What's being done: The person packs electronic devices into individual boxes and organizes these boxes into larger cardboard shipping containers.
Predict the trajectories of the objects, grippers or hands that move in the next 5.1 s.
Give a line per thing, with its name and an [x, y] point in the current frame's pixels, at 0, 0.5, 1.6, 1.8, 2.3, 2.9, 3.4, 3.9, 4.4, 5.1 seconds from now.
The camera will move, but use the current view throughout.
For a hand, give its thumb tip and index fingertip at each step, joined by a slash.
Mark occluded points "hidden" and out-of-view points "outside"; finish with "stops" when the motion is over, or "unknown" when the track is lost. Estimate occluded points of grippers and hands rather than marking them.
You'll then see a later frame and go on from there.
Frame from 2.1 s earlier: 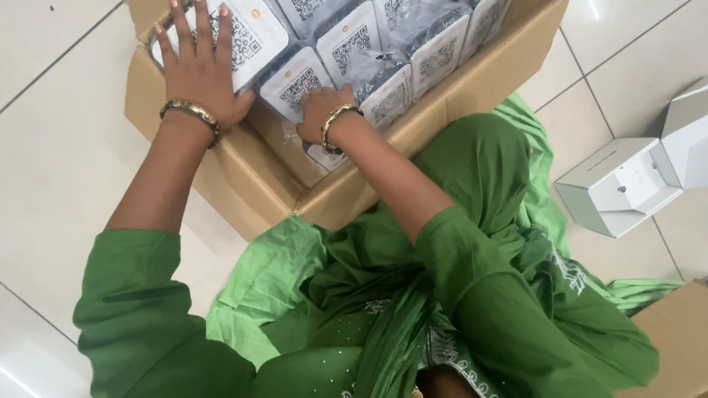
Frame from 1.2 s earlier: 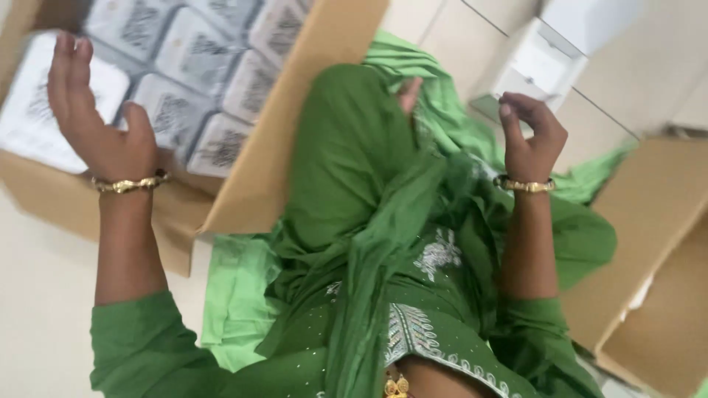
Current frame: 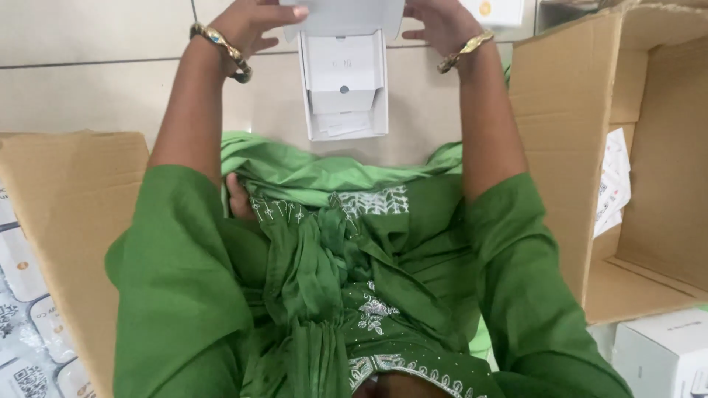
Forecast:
white product box: [344, 77] [355, 62] [357, 82] [360, 84] [357, 88] [346, 94] [346, 82] [632, 248] outside outside
white product box: [494, 11] [494, 11] [494, 11] [494, 11] [494, 11] [494, 11] [494, 11] [494, 11] [494, 11] [462, 100]
left hand: [295, 18]/[286, 11] [325, 54]/[310, 2] [339, 116]/[339, 118] [341, 120]/[336, 114] [343, 134]/[322, 106] [334, 145]/[310, 103] [320, 127]/[317, 66] [529, 224]/[608, 219] [606, 345]/[685, 353] [366, 156]/[363, 132]
right hand: outside [382, 81]/[399, 12] [372, 120]/[383, 88] [376, 129]/[387, 100] [377, 139]/[395, 89] [376, 140]/[387, 90] [381, 116]/[382, 58] [579, 266]/[677, 264] outside [455, 96]/[491, 57]

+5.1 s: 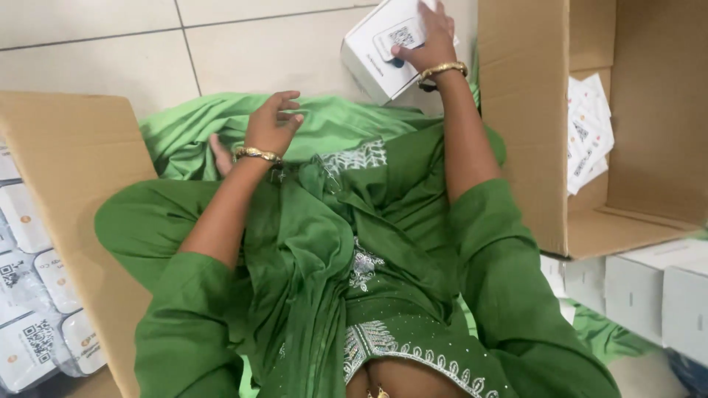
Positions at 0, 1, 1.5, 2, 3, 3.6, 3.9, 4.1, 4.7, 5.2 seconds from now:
white product box: [389, 46] [313, 36] [319, 39] [314, 43] [315, 57] [313, 48] [312, 45] [332, 62] stops
white QR code card: hidden hidden hidden hidden [327, 52] [318, 42] [352, 42] [493, 63] [584, 108] hidden
left hand: [301, 117]/[295, 91] [287, 65]/[279, 56] [289, 64]/[284, 51] [291, 60]/[283, 49] [306, 87]/[288, 54] [315, 91]/[291, 56] [351, 91]/[334, 59] [453, 89]/[447, 39] [393, 81]/[403, 46] [314, 116]/[294, 74]
right hand: [396, 51]/[426, 4] [340, 49]/[359, 34] [354, 42]/[368, 38] [355, 36]/[365, 42] outside [332, 87]/[357, 54] [354, 80]/[379, 49] [485, 83]/[529, 62] [567, 120]/[591, 106] [335, 39]/[360, 21]

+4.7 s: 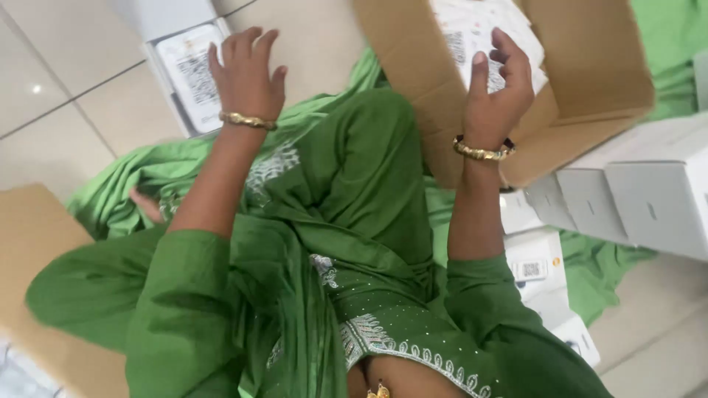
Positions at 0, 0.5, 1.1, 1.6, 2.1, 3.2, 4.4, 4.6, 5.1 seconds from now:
white product box: [194, 77] [201, 80] [219, 87] [221, 125] stops
plastic-wrapped QR device: [196, 77] [204, 78] [187, 91] [10, 128] outside outside outside outside outside
left hand: [287, 72]/[277, 33] [226, 132]/[187, 97] [239, 131]/[203, 93] outside outside outside [63, 397]/outside outside [64, 272]/[25, 252]
right hand: [474, 58]/[494, 34] [217, 48]/[237, 20] [207, 34]/[230, 33] outside outside outside outside [77, 217]/[50, 203] [257, 54]/[270, 34]

